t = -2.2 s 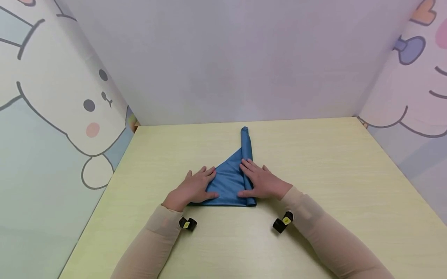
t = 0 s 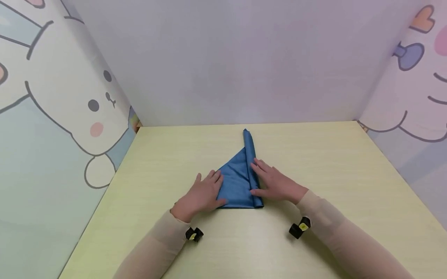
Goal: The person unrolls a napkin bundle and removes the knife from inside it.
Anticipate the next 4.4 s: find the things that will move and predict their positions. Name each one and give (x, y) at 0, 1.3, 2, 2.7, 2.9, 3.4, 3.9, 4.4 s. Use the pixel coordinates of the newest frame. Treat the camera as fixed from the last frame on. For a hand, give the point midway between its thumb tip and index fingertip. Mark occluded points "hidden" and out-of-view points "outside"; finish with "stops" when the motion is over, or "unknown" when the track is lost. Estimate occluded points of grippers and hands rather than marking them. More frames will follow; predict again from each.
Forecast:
blue cloth napkin: (235, 177) (219, 176) (215, 175) stops
left hand: (225, 190) (210, 190) unknown
right hand: (252, 180) (228, 181) (225, 179) (227, 177) (229, 176) (233, 175) (238, 174) (223, 179)

